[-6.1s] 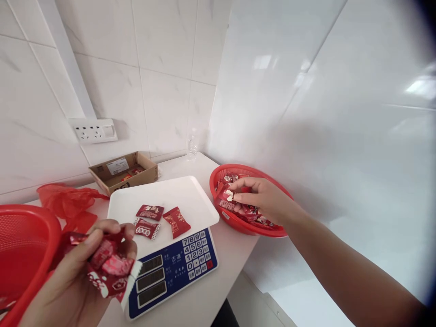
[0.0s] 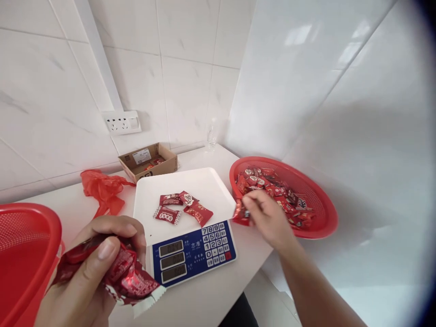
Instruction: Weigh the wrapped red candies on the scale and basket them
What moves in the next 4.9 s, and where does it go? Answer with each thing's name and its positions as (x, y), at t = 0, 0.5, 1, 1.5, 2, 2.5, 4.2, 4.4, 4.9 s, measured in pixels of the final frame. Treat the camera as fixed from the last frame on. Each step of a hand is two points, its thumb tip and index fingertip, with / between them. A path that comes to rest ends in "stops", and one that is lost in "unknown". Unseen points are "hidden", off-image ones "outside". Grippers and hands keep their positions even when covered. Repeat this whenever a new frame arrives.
black and red wrapped candy: hidden hidden (248, 307) outside (251, 291) (241, 256) (232, 246) (234, 254) (245, 241)
red candy with white edges: hidden hidden (253, 320) outside outside (254, 270) (244, 256) (248, 261) (257, 247)
small red wrapped candy: (240, 213) (183, 221) (183, 221) (183, 221) (183, 221) hidden hidden hidden hidden
right hand: (245, 197)/(245, 205) (210, 209)/(207, 205) (266, 271)/(222, 272) (258, 321)/(236, 298) (241, 309)/(227, 269) (252, 256)/(235, 240) (239, 250)/(227, 236) (243, 261)/(228, 242) (251, 245)/(237, 228)

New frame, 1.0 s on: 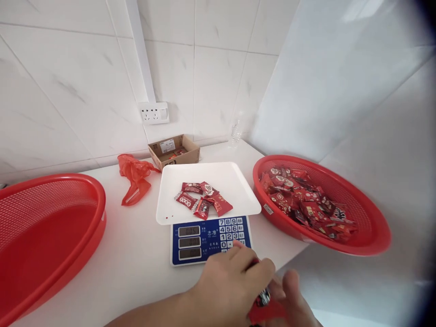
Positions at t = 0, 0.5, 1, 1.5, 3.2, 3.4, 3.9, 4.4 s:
black and red wrapped candy: (263, 298) outside (267, 286) (260, 251) (251, 239) (253, 246) (267, 235) (242, 219)
red candy with white edges: (266, 312) outside outside (274, 270) (267, 250) (271, 257) (289, 245) (271, 233)
left hand: (259, 302)/(267, 274) outside/(278, 279) outside/(269, 280) (218, 213)/(207, 183) unknown
right hand: (287, 270)/(238, 261) (272, 315)/(249, 289) (255, 299)/(242, 260) (271, 253)/(253, 236) (258, 244)/(245, 229) (261, 254)/(246, 235) (272, 241)/(257, 224) (254, 226)/(230, 199)

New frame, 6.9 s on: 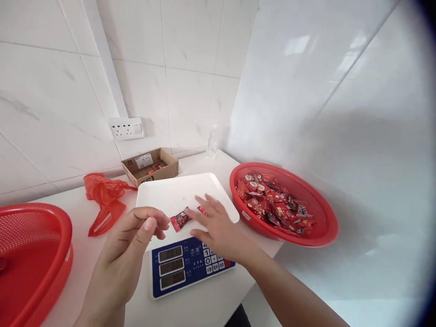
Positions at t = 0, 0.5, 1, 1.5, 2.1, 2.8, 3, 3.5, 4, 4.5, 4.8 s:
red candy with white edges: (202, 211) (206, 198) stops
red polka-dot candy: hidden hidden hidden hidden (205, 244) (211, 224) (204, 229) (236, 204) (198, 201) stops
maroon candy with gold characters: hidden hidden hidden hidden (227, 258) (213, 259) (209, 257) (192, 248) (179, 232) (197, 243) (200, 245)
black and red wrapped candy: hidden hidden hidden hidden (189, 229) (184, 245) (184, 214) (180, 212) (165, 203) (168, 213) (173, 219)
left hand: (152, 216)/(160, 223) (155, 216)/(161, 221) (166, 218)/(168, 223) (164, 221)/(168, 227) (185, 228)/(186, 209) (184, 244)/(204, 232) (197, 242)/(202, 238) (180, 240)/(182, 230) (166, 220)/(169, 215) (156, 225)/(170, 225) (162, 235)/(171, 248)
right hand: (190, 229)/(185, 211) (207, 197)/(203, 182) (268, 199)/(267, 192) (276, 181)/(277, 180) (198, 224)/(204, 225) (205, 221)/(205, 206) (201, 234)/(206, 203) (231, 205)/(232, 198) (202, 209)/(199, 197) (193, 239)/(205, 265) (197, 239)/(209, 271)

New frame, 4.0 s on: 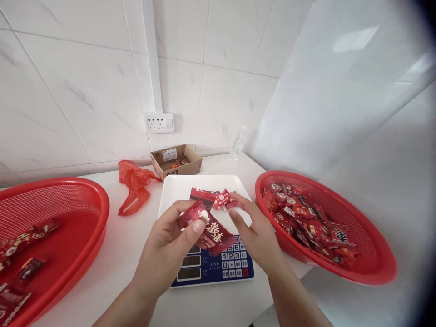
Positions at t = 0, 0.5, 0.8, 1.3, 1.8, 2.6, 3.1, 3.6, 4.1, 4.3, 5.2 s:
maroon candy with gold characters: (208, 229) (225, 244) (228, 247) (232, 249) (234, 247) (211, 209) stops
black and red wrapped candy: (203, 198) (207, 208) (211, 216) (210, 218) (208, 220) (208, 222) (215, 244) (213, 249) (205, 220) stops
left hand: (204, 215)/(205, 210) (197, 218)/(205, 220) (201, 229)/(206, 244) (207, 239)/(207, 263) (204, 231)/(204, 248) (208, 226)/(196, 200) (203, 221)/(197, 208) (200, 223)/(193, 205) (182, 206)/(178, 193) (185, 204)/(180, 192) (192, 211)/(185, 190)
right hand: (230, 210)/(226, 197) (231, 241)/(239, 269) (238, 242)/(246, 278) (244, 238)/(234, 263) (248, 236)/(243, 263) (229, 219)/(218, 209) (210, 253)/(227, 263) (210, 258)/(225, 270) (238, 214)/(236, 199) (287, 217)/(283, 203) (297, 199)/(296, 197)

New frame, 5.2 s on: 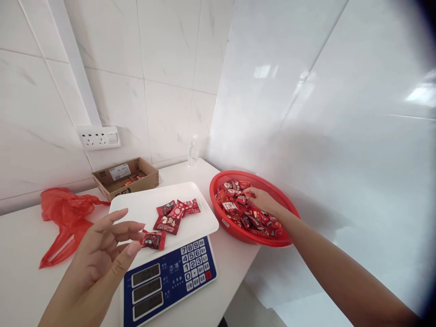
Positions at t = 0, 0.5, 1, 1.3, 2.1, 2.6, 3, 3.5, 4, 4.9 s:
orange wrapped candy: hidden (208, 220) (166, 250) (166, 254) (161, 236) (158, 237) (144, 236) stops
Sweet Sugar candy: hidden hidden hidden hidden hidden (227, 199) (179, 251) (171, 252) (173, 272) (171, 267)
left hand: (132, 235)/(126, 212) (173, 254)/(179, 245) (156, 258)/(169, 279) (168, 256)/(171, 263) (154, 238)/(162, 233) (161, 237)/(165, 229) (155, 263)/(170, 245) (164, 255)/(153, 245) (158, 258)/(158, 242) (144, 266)/(147, 240)
right hand: (242, 194)/(242, 192) (207, 209)/(203, 208) (176, 237)/(170, 245) (172, 248)/(178, 259) (243, 200)/(243, 196) (225, 196)/(222, 192) (185, 250)/(186, 261) (190, 243)/(178, 233) (185, 283)/(180, 237) (186, 263)/(204, 283)

